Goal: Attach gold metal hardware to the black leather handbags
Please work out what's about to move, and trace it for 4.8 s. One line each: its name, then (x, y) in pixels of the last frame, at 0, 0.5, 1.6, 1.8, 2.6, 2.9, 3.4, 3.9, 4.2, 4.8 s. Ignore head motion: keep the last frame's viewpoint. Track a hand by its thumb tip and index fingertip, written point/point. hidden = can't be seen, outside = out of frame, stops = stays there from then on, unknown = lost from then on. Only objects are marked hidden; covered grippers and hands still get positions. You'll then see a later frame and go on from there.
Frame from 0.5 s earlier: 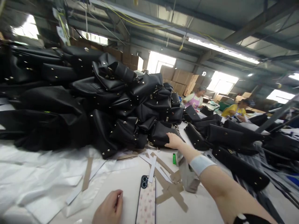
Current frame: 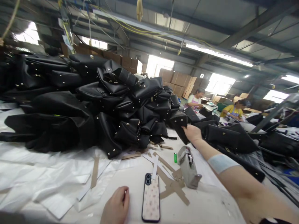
black leather handbag with gold clasp: (180, 126) outside outside outside outside outside outside outside outside outside
bunch of small silvery scraps: hidden (130, 198) hidden hidden outside outside hidden hidden hidden hidden
left hand: (127, 193)/(129, 192) (139, 196)/(138, 193) outside outside outside outside outside outside outside outside
right hand: (183, 127)/(185, 131) outside outside outside outside outside outside outside outside outside

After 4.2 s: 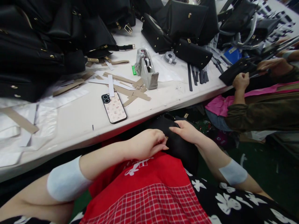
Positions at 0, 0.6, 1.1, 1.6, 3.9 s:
bunch of small silvery scraps: hidden hidden (156, 134) (157, 136) (147, 123)
left hand: (166, 145)/(162, 146) (165, 137)/(163, 142) (167, 143)/(163, 143) (165, 144)/(161, 147) (157, 122)/(153, 124)

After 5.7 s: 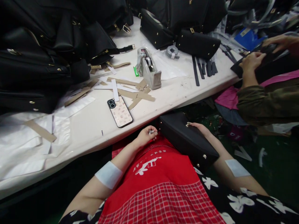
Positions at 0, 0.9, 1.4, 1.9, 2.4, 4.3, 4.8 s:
black leather handbag with gold clasp: (187, 138) (184, 136) (183, 136) (182, 135) (182, 137) (183, 135) (180, 138)
bunch of small silvery scraps: (151, 132) (178, 148) (171, 146) (172, 153) (174, 155) hidden hidden
left hand: (159, 133)/(155, 133) (194, 153)/(189, 153) (185, 149)/(177, 151) (186, 161)/(182, 158) (185, 160)/(183, 161) (155, 129)/(157, 137) (168, 127)/(170, 127)
right hand: (188, 124)/(183, 124) (194, 122)/(191, 121) unknown

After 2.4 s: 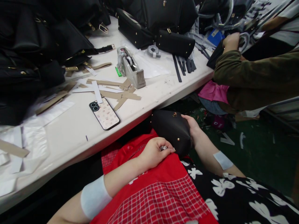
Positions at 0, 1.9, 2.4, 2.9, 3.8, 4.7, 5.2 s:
black leather handbag with gold clasp: (171, 131) (172, 129) (169, 132) (165, 135) (165, 133) (165, 130) (165, 130)
bunch of small silvery scraps: (164, 148) hidden hidden hidden hidden (152, 126) (149, 122)
left hand: (174, 151)/(173, 153) (144, 126)/(147, 134) (155, 122)/(158, 122) (169, 136)/(167, 138) (161, 119)/(163, 119) (161, 121)/(160, 126) (157, 118)/(157, 123)
right hand: (180, 117)/(178, 117) (181, 121)/(178, 124) unknown

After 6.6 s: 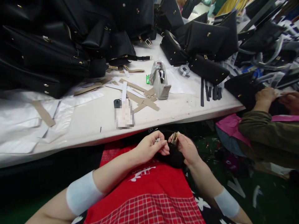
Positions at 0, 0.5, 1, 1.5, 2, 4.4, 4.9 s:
black leather handbag with gold clasp: (172, 154) (172, 149) (178, 155) (181, 158) (183, 156) hidden (204, 43)
left hand: (168, 141)/(162, 144) (157, 139)/(150, 131) (160, 146)/(162, 144) (162, 147)/(164, 147) (161, 144)/(165, 145) (142, 119)/(141, 121) (83, 124)/(90, 132)
right hand: (178, 133)/(172, 139) (167, 167)/(162, 179) (171, 144)/(171, 149) (168, 150)/(167, 145) (174, 144)/(177, 150) unknown

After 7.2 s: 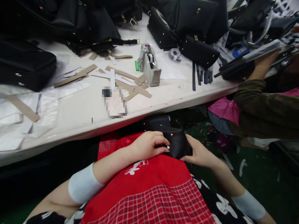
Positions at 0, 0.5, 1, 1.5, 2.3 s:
bunch of small silvery scraps: (167, 147) (165, 151) (137, 127) (138, 126) (137, 132)
left hand: (169, 151)/(170, 148) (172, 156)/(170, 158) (144, 128)/(143, 128) (148, 126)/(146, 127) (147, 133)/(144, 132)
right hand: (178, 159)/(176, 138) (176, 143)/(177, 131) (185, 144)/(180, 139) stops

